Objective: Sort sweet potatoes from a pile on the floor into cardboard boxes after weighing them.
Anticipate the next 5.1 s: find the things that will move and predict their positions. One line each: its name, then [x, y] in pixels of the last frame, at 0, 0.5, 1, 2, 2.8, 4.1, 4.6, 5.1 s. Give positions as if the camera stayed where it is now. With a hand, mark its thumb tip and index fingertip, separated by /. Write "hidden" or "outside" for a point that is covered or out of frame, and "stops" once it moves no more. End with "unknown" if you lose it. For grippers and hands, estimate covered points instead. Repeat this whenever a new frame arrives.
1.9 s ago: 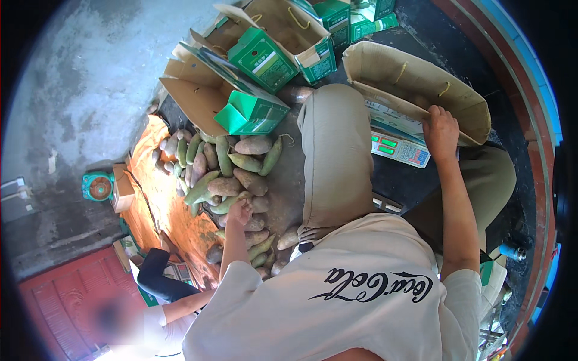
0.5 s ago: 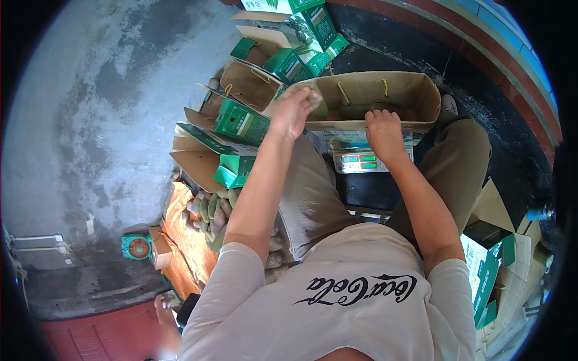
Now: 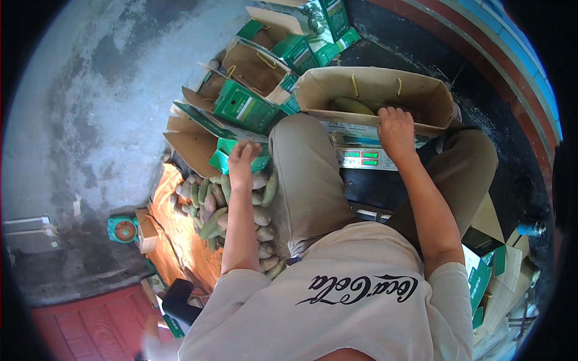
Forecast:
large brown sweet potato: [298, 260] [298, 260] [309, 256] [308, 242] [254, 106] hidden hidden hidden
left hand: [252, 147]/[255, 142] [288, 250]/[286, 245] [312, 266]/[304, 251] [304, 257]/[300, 247] [253, 115]/[230, 100] [286, 243]/[283, 242] [316, 252]/[312, 248] [326, 252]/[323, 249]
right hand: [385, 122]/[385, 121] [390, 124]/[393, 116] [396, 120]/[398, 110] [396, 123]/[396, 112] [384, 129]/[385, 126] [381, 129]/[382, 124] [388, 130]/[390, 122] [394, 130]/[395, 121]

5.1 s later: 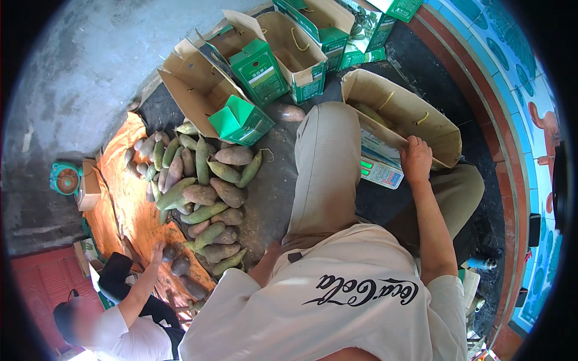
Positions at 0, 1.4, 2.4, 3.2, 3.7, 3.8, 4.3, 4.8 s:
long green sweet potato: hidden [305, 95] [383, 112] stops
left hand: [284, 247]/[281, 243] [298, 119]/[286, 93] [249, 152]/[240, 139] [229, 214]/[213, 208] [228, 197]/[213, 187] [230, 190]/[214, 180] [221, 182]/[218, 165] [218, 191]/[215, 185]

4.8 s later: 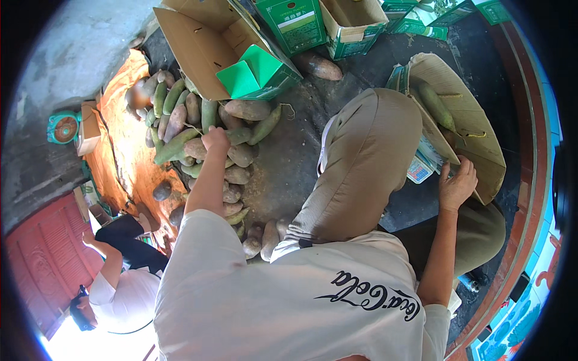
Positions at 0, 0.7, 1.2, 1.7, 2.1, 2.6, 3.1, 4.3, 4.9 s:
open cardboard box with yellow handles: [452, 126] [450, 124] [445, 119] [452, 125] [453, 124] [452, 123] [455, 129] [460, 140] [453, 142]
tapered yellow-green sweet potato: [237, 136] [243, 150] [248, 195] [261, 123] [452, 89] [468, 153] stops
left hand: [224, 143]/[222, 135] [245, 151]/[240, 163] [251, 186]/[247, 191] [239, 134]/[245, 152] [432, 61]/[430, 79] [461, 116]/[453, 110] [300, 94]/[303, 84] [272, 140]/[273, 134] [383, 45]/[354, 4]
right hand: [451, 163]/[461, 157] [443, 159]/[453, 155] [437, 152]/[445, 150] [436, 159]/[451, 146] [433, 160]/[447, 146] [431, 162]/[444, 147] [443, 163]/[458, 152] [464, 180]/[471, 176] outside

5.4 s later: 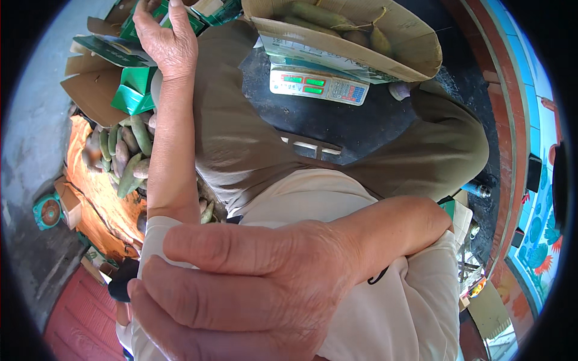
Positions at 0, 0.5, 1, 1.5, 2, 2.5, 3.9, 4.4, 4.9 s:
long reddish sweet potato: hidden hidden hidden hidden hidden [236, 226] hidden [249, 204] [240, 200]
left hand: [176, 1]/outside outside outside outside outside [182, 141]/[168, 137] [259, 200]/[257, 196] [256, 203]/[253, 193] [249, 198]/[245, 191]
right hand: [190, 358]/[174, 313] [185, 352]/[189, 294] [146, 333]/[160, 287] [179, 347]/[156, 307] [276, 310]/[238, 313] [495, 103]/[496, 96] [496, 113]/[494, 113] [495, 116]/[493, 116] [488, 117]/[488, 116]

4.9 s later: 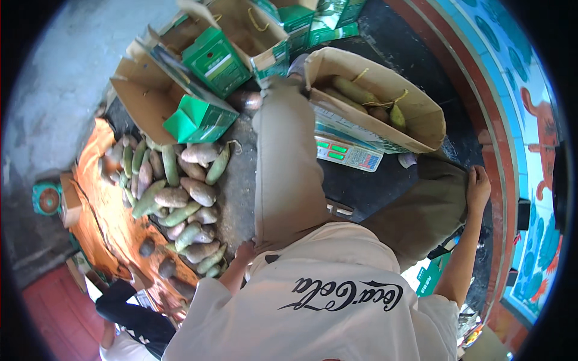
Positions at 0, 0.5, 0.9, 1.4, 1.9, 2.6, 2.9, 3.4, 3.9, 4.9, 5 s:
long reddish sweet potato: [248, 250] [179, 153] [340, 81] [361, 101] stops
plump tan sweet potato: hidden hidden hidden hidden hidden hidden hidden hidden hidden [240, 235] [232, 223]
left hand: [258, 249]/[254, 243] [182, 175]/[154, 161] [337, 89]/[320, 53] [231, 108]/[224, 95] [228, 222]/[222, 218] [241, 260]/[238, 251] [249, 257]/[244, 248] [254, 255]/[249, 247] [251, 255]/[245, 249] [244, 241]/[230, 234] [241, 234]/[223, 221]
right hand: [475, 169]/[476, 168] [462, 156]/[463, 155] [461, 156]/[462, 155] [462, 157]/[462, 155] [463, 155]/[464, 154] [463, 149]/[464, 148] unknown

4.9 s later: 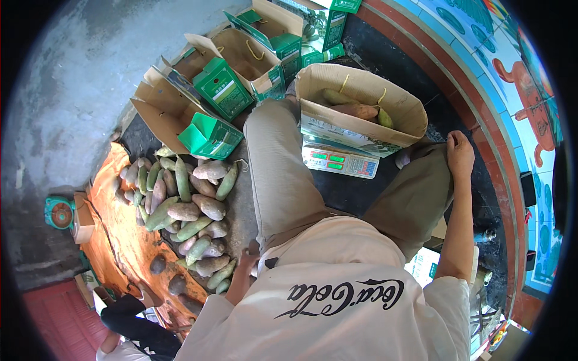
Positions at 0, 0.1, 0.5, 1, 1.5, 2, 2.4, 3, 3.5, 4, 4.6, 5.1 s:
plump tan sweet potato: [253, 248] [245, 236] [195, 138] [344, 79] [334, 97] stops
green and white carton: [426, 264] [426, 264] [426, 264] [426, 264] [426, 264] [426, 264] [426, 264] [426, 264] [442, 270] [432, 295] [440, 317] [440, 317]
left hand: [256, 253]/[243, 247] [253, 245]/[236, 233] [213, 164]/[182, 136] [337, 103]/[346, 59] [320, 99]/[327, 77] [318, 93]/[315, 79] [325, 96]/[323, 85] [311, 96]/[309, 87] [307, 90]/[304, 84] [299, 86]/[297, 82] [310, 118]/[313, 106] [304, 118]/[308, 112]
right hand: [453, 137]/[454, 136] [453, 137]/[454, 136] [451, 137]/[452, 137] [450, 140]/[451, 140] [451, 143]/[453, 143] [447, 135]/[448, 135] [445, 150]/[445, 150] [418, 233]/[420, 231] [418, 243]/[418, 242] [411, 280]/[412, 280] [445, 191]/[445, 190] [393, 98]/[393, 96]

